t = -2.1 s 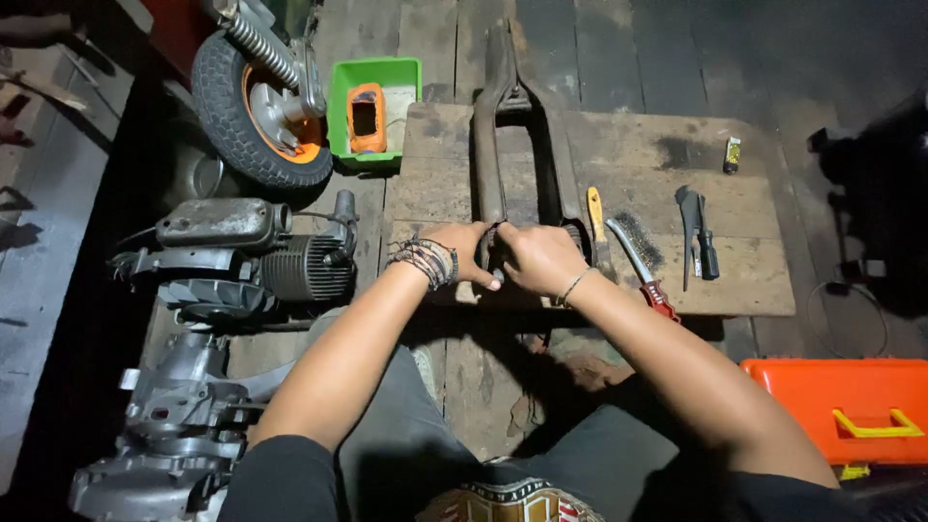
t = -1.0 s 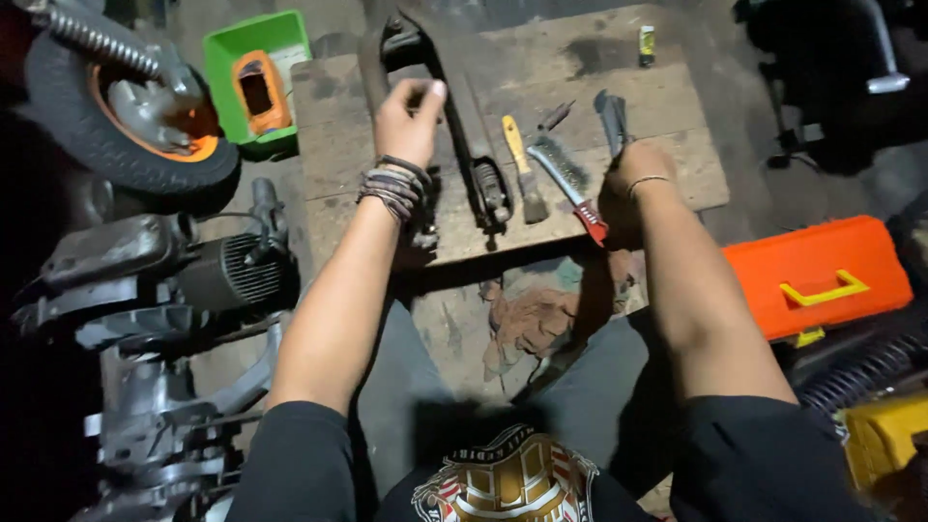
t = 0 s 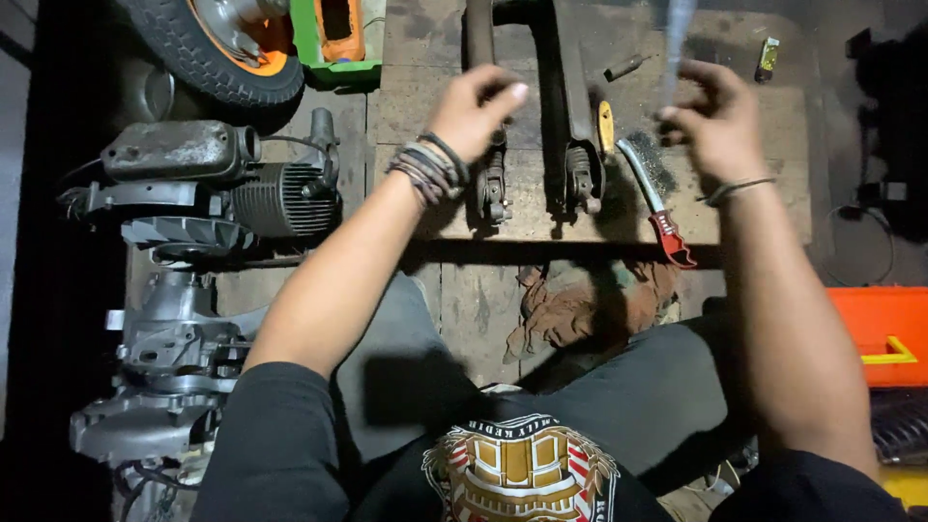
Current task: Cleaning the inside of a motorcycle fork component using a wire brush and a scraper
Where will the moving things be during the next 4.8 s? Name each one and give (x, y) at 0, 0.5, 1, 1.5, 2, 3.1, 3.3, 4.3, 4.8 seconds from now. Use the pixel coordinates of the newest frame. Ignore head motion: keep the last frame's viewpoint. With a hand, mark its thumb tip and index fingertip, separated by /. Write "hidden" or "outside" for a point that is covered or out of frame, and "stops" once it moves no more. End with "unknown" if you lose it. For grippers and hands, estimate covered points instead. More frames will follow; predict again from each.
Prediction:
dark flat metal hand tool: (674, 55) (527, 84) (562, 146) (569, 141) (584, 162) (586, 164) (576, 149) (560, 158) (550, 136)
left hand: (525, 88)/(521, 79) (487, 99)/(487, 108) (511, 150)/(511, 142) (506, 130)/(508, 136) (517, 162)/(514, 170) (531, 165)/(529, 162) (518, 151)/(523, 155) (516, 158)/(518, 158) (514, 141)/(512, 138)
right hand: (661, 114)/(677, 69) (627, 77)/(625, 59) (658, 103)/(661, 87) (674, 136)/(677, 119) (607, 174)/(601, 159) (596, 182)/(596, 166) (597, 182)/(594, 166) (599, 185)/(598, 163) (599, 172)/(598, 161)

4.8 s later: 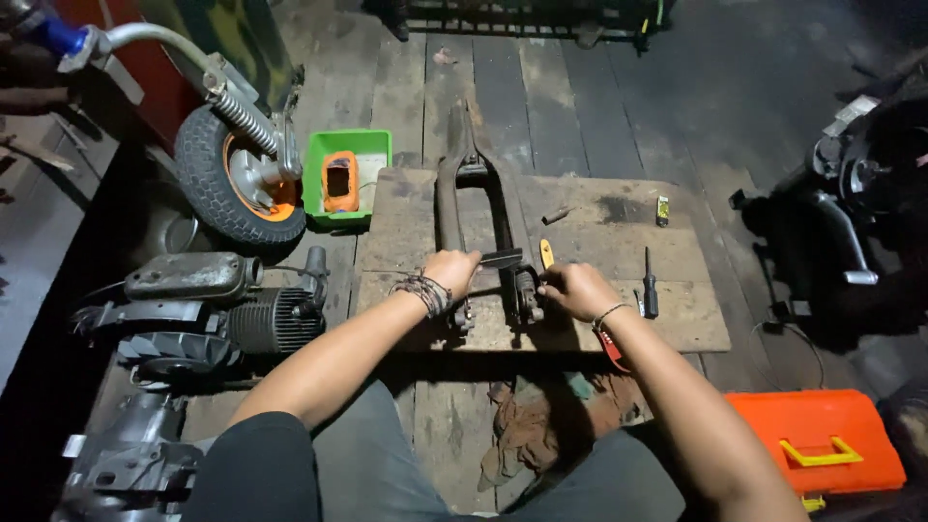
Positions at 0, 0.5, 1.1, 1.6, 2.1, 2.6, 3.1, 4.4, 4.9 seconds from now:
dark flat metal hand tool: (493, 260) (510, 283) (501, 266) (512, 292) (504, 271) (506, 276) (509, 285) (511, 290) (502, 267)
left hand: (475, 269)/(473, 267) (487, 290)/(490, 287) (481, 277)/(479, 272) (496, 298)/(501, 290) (487, 277)/(495, 270) (490, 284)/(496, 275) (495, 289)/(500, 282) (494, 297)/(500, 293) (485, 276)/(489, 272)

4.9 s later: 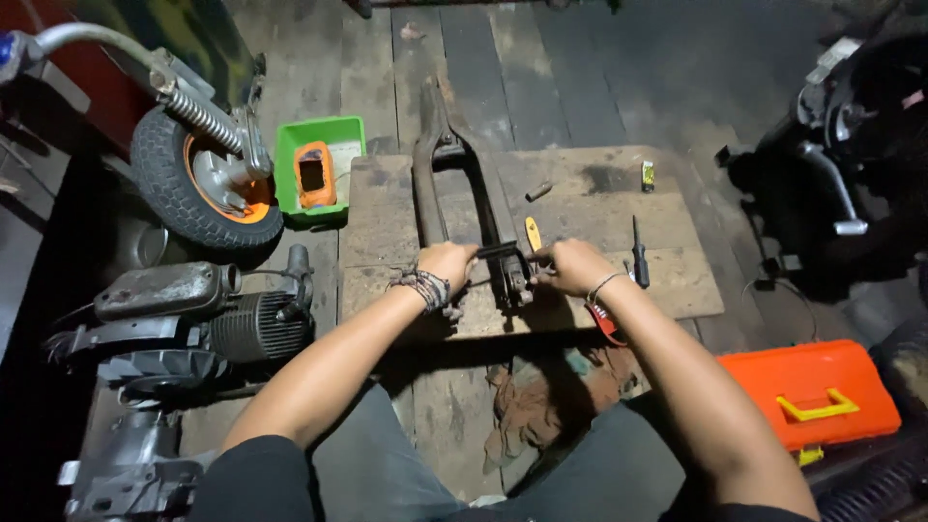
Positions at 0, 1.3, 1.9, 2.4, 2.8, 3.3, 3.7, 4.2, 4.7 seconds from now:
dark flat metal hand tool: (490, 251) (496, 265) (499, 275) (487, 256) (492, 277) (485, 254) (486, 269) (490, 257) (498, 274)
left hand: (473, 262)/(477, 257) (478, 276)/(485, 271) (480, 279)/(481, 278) (471, 266)/(470, 267) (476, 285)/(473, 286) (466, 264)/(469, 260) (475, 284)/(466, 282) (472, 269)/(470, 269) (479, 285)/(475, 283)

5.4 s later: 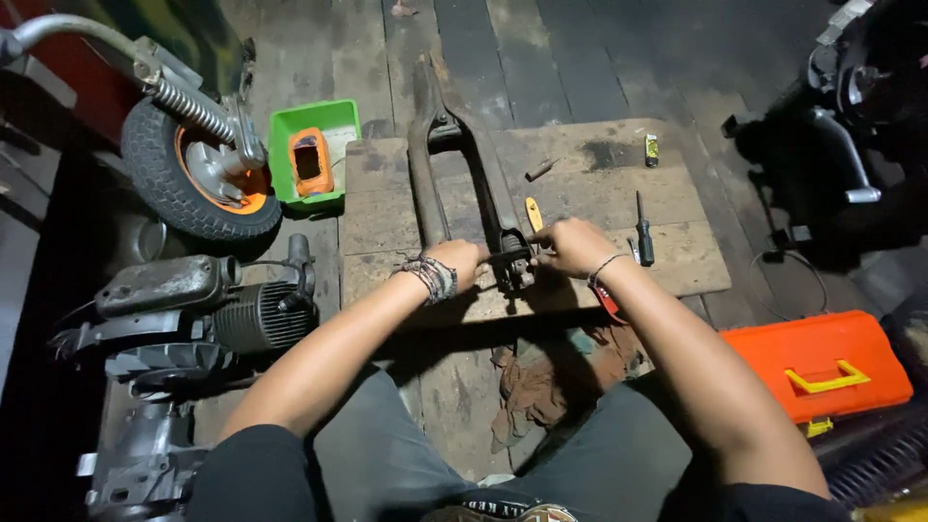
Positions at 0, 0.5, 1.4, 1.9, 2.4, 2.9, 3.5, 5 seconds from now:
dark flat metal hand tool: (500, 257) (492, 234) (498, 249) (498, 259) (489, 236) (501, 257) (500, 257) (489, 235)
left hand: (485, 265)/(484, 266) (477, 247)/(471, 246) (482, 260)/(480, 261) (486, 262)/(463, 275) (474, 247)/(471, 247) (482, 264)/(483, 265) (484, 267)/(481, 266) (470, 250)/(467, 250)

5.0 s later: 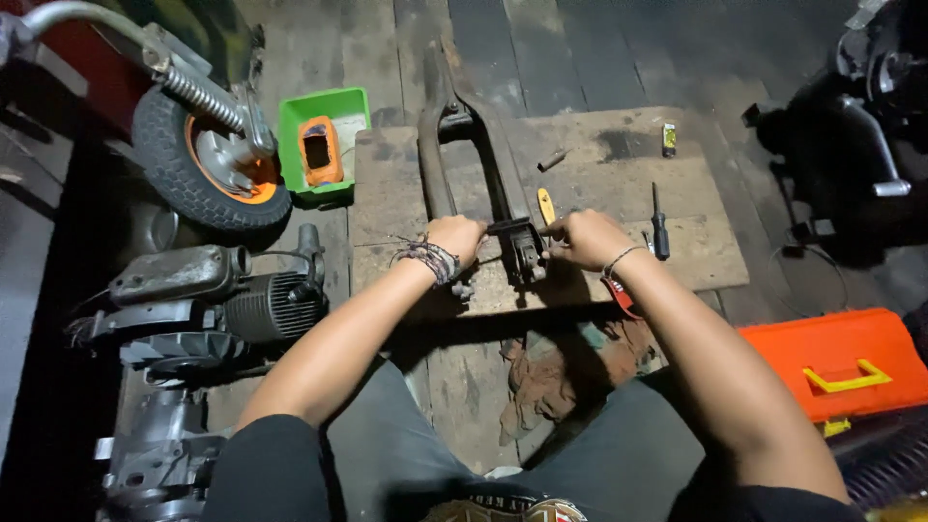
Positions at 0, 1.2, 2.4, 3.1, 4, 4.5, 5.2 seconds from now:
dark flat metal hand tool: (500, 226) (513, 250) (501, 250) (502, 221) (505, 175) (487, 237) (481, 236)
left hand: (481, 241)/(477, 242) (495, 258)/(485, 263) (485, 255)/(468, 260) (490, 241)/(480, 248) (442, 190)/(449, 173) (443, 275)/(438, 218) (450, 281)/(445, 212)
right hand: (550, 254)/(549, 240) (553, 254)/(546, 237) (551, 257)/(550, 239) (556, 258)/(552, 241) (535, 194)/(533, 196) (521, 242)/(517, 234) (517, 242)/(498, 227)

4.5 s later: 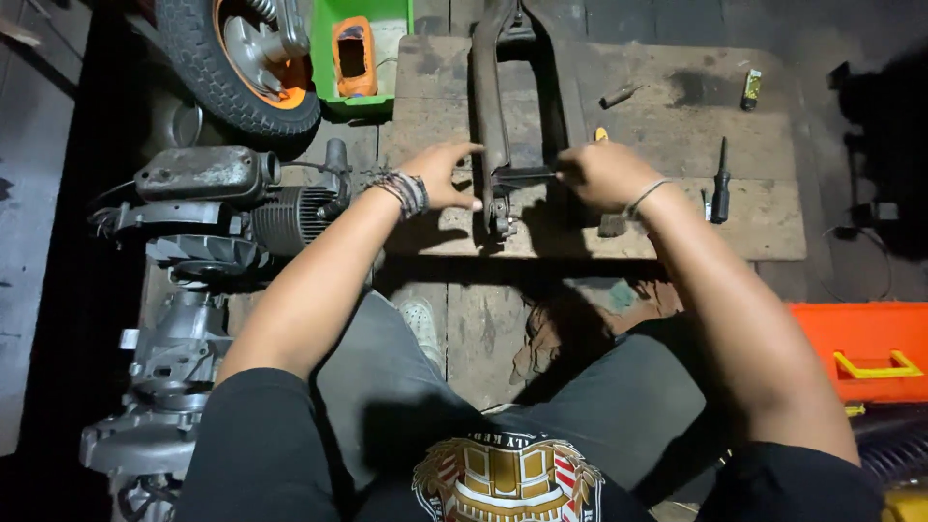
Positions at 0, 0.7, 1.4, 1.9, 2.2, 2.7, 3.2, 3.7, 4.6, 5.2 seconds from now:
dark flat metal hand tool: (534, 174) (527, 172) (526, 159) (519, 197) (516, 187) (532, 193) (513, 200) (529, 170) (523, 182) (539, 151)
left hand: (482, 209)/(483, 146) (488, 216)/(491, 140) (491, 226)/(491, 141) (491, 223)/(491, 140) (490, 223)/(490, 142) (491, 226)/(489, 141) (487, 223)/(489, 142) (490, 227)/(489, 143) stops
right hand: (571, 183)/(567, 174) (565, 183)/(546, 164) (557, 180)/(543, 149) (548, 201)/(535, 193) (544, 202)/(526, 185) (557, 201)/(554, 193) (537, 220)/(532, 199) (549, 187)/(554, 177) (547, 182)/(552, 190) (521, 159)/(532, 154)

